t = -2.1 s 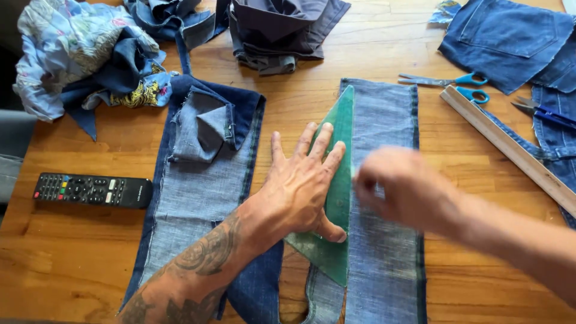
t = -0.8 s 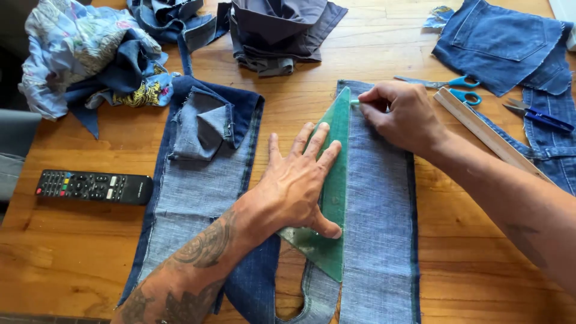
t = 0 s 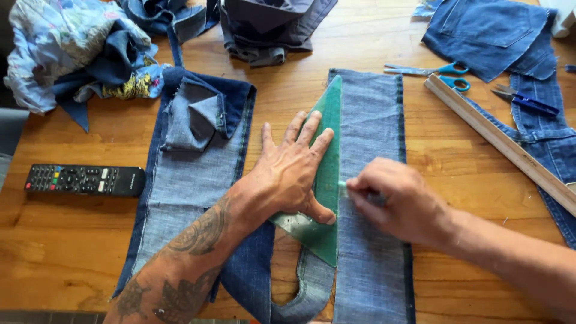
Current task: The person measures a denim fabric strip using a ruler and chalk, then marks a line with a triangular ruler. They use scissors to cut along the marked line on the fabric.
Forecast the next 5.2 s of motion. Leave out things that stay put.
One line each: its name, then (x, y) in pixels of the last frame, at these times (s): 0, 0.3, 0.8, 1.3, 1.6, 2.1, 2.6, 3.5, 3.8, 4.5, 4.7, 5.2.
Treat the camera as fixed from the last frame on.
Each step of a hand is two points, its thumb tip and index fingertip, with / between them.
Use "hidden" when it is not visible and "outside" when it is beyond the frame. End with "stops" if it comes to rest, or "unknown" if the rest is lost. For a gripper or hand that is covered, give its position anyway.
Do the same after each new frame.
green triangular ruler: (327, 180) (326, 178) (325, 177) (325, 177) (326, 176) (325, 177) (327, 173) (334, 157) (331, 158) (328, 156) stops
mint green chalk stick: (343, 184) (339, 283) (338, 258) (339, 250) (345, 137) (349, 133) (352, 85) (354, 86) (349, 94) (348, 82) (347, 68) (345, 85)
left hand: (332, 227)/(329, 130) (332, 226)/(329, 129) (333, 226)/(329, 130) (333, 226)/(328, 129) (331, 227)/(328, 130) (331, 227)/(329, 129) (330, 226)/(329, 128) (331, 209)/(330, 115) stops
right hand: (349, 196)/(356, 196) (353, 281)/(363, 287) (351, 253)/(360, 257) (355, 249)/(364, 252) (351, 148)/(356, 144) (355, 142)/(360, 144) (355, 93)/(356, 92) (356, 91)/(354, 93) (354, 97)/(350, 96) (356, 82)/(351, 83) (353, 64)/(349, 67) (351, 87)/(347, 85)

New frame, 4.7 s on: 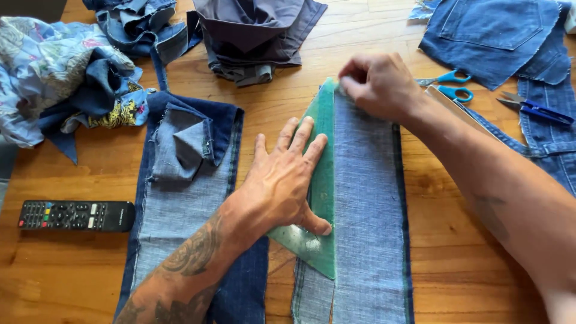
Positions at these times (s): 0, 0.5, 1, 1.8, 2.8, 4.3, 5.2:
green triangular ruler: (320, 187) (316, 187) (294, 192) (266, 121) stops
mint green chalk stick: (338, 86) (337, 105) (360, 96) (426, 106) stops
long denim strip: (367, 205) (367, 205) (367, 205) (367, 205) (375, 179) (364, 142) (359, 131)
teal-handled scissors: (434, 82) (434, 82) (434, 82) (434, 82) (439, 73) (457, 76) (360, 170)
left hand: (328, 239)/(322, 135) (328, 238)/(322, 134) (302, 235)/(300, 133) (318, 255)/(294, 247) (351, 137)/(314, 74) (349, 122)/(346, 126) (338, 129)/(346, 137)
right hand: (346, 79)/(341, 81) (344, 104)/(340, 101) (369, 100)/(368, 97) (510, 119)/(505, 112) (476, 79)/(444, 56) (483, 95)/(457, 60) (382, 205)/(357, 208)

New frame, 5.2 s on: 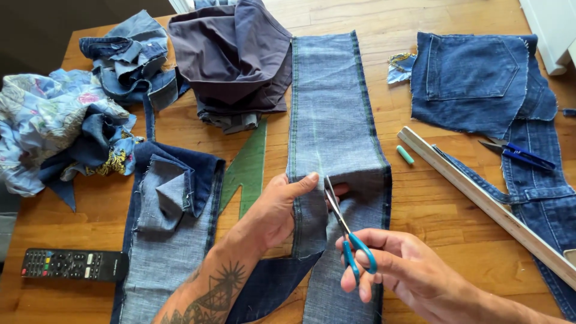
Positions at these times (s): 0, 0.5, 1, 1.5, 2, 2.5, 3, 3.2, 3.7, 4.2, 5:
long denim strip: (344, 171) (344, 180) (346, 188) (348, 191) (348, 192) (351, 194) (350, 194) (350, 194) (350, 198) (351, 208) (346, 210)
teal-handled scissors: (340, 219) (330, 209) (331, 212) (335, 215) (334, 219) (340, 225) (337, 226) (338, 227) (338, 226) (340, 226) (335, 226)
left hand: (319, 176)/(328, 182) (320, 194)/(328, 207) (320, 205)/(330, 213) (322, 212)/(326, 229) (321, 216)/(319, 227) (322, 224)/(329, 236) (322, 224)/(328, 237) (322, 224)/(323, 230) (321, 232)/(328, 240) (325, 243)/(332, 251) (324, 264)/(337, 266)
right hand: (359, 260)/(338, 255) (343, 232)/(323, 232) (345, 237)/(320, 235) (349, 250)/(326, 235) (350, 255)/(325, 239) (353, 261)/(328, 246) (353, 261)/(330, 250) (353, 267)/(332, 249) (350, 264)/(331, 247) (353, 264)/(334, 251) (350, 257)/(331, 252)

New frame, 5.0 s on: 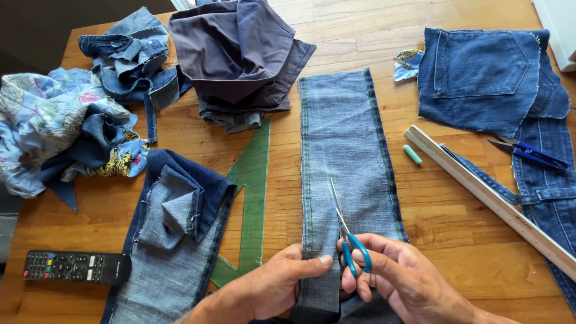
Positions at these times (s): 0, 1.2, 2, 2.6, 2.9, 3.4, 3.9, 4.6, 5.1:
long denim strip: (353, 207) (343, 214) (344, 215) (347, 211) (348, 210) (349, 210) stops
teal-handled scissors: (342, 223) (331, 220) (330, 229) (333, 225) (335, 227) (336, 230) (336, 226) stops
left hand: (332, 262)/(344, 264) (320, 296)/(345, 286) (317, 210)/(301, 222) (321, 211)/(316, 226) (321, 213)/(323, 226) (324, 213)/(327, 223) (324, 218)/(325, 229) (327, 220)/(319, 227) (323, 209)/(311, 223)
right hand: (358, 255)/(338, 250) (345, 253)/(332, 247) (350, 266)/(330, 255) (351, 258)/(330, 251) (354, 265)/(333, 252) (354, 274)/(335, 257) (352, 265)/(335, 251) (357, 270)/(339, 255) (354, 262)/(336, 252)

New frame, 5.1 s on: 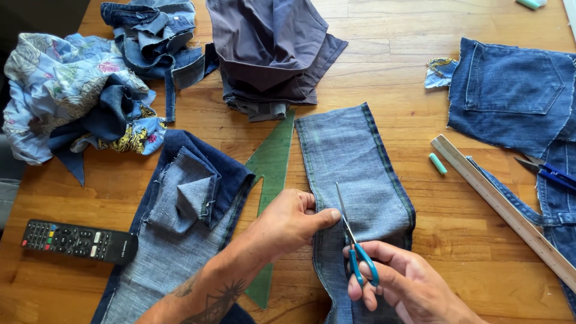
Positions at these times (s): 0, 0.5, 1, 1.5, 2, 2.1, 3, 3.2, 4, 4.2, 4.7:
teal-handled scissors: (348, 231) (347, 232) (347, 232) (355, 233) (363, 246) (375, 250) (357, 234) (358, 234) (359, 239) (353, 233) (345, 230)
left hand: (339, 214)/(326, 226) (337, 217)/(318, 227) (335, 210)/(329, 219) (334, 208)/(336, 211) (334, 206)/(341, 205) (333, 206)/(336, 206) (343, 218)/(351, 220) (345, 222)/(356, 225) (346, 231)/(350, 239) (346, 236)/(353, 241) (347, 246)/(357, 252)
right hand: (366, 271)/(346, 258) (366, 274)/(347, 260) (374, 270)/(350, 258) (377, 269)/(359, 262) (391, 285)/(372, 279) (414, 297)/(387, 289) (385, 266)/(365, 269) (388, 264)/(362, 264) (384, 277)/(362, 263) (378, 268)/(357, 263) (365, 258)/(347, 258)

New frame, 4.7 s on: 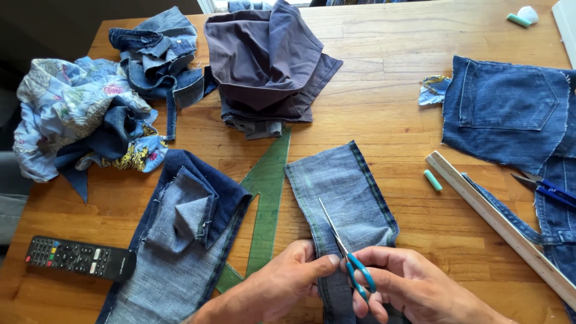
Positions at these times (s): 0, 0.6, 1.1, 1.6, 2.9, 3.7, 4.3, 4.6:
long denim strip: (358, 238) (353, 235) (344, 229) (339, 224) (338, 216) (334, 218) (341, 241) (341, 251)
teal-handled scissors: (340, 243) (335, 240) (328, 230) (323, 225) (321, 212) (313, 199) stops
left hand: (342, 259)/(352, 265) (343, 281)/(358, 289) (343, 287)/(357, 293) (340, 291)/(359, 289) (298, 184)/(305, 180) (298, 182)/(302, 191) (300, 184)/(305, 192) (289, 174)/(289, 176)
right hand: (360, 273)/(343, 272) (351, 267)/(339, 271) (348, 256)/(334, 256) (341, 247)/(331, 248) (340, 247)/(326, 232) (334, 228)/(314, 220) (330, 220)/(315, 210) (334, 222)/(319, 209)

